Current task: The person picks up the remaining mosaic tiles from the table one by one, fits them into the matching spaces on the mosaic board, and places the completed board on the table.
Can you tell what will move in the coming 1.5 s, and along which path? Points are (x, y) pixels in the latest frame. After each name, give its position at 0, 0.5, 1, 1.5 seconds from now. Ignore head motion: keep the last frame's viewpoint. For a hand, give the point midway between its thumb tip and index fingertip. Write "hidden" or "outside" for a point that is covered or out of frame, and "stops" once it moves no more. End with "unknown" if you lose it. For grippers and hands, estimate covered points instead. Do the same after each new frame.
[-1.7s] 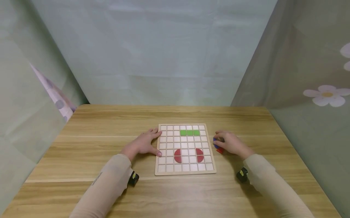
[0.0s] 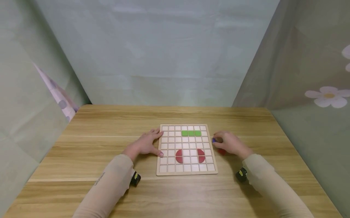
blue semicircle tile: (214, 140) (211, 139) (208, 138) (205, 138)
right hand: (207, 141) (204, 140) (201, 139) (198, 139)

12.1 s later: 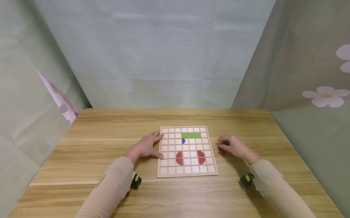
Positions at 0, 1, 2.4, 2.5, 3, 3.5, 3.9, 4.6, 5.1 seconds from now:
blue semicircle tile: (220, 148) (220, 148) (219, 144) (217, 143) (216, 143) (216, 144) (216, 143) stops
right hand: (213, 145) (214, 148) (212, 147) (212, 147) (210, 144) (210, 145) (208, 145) (207, 145) (205, 144)

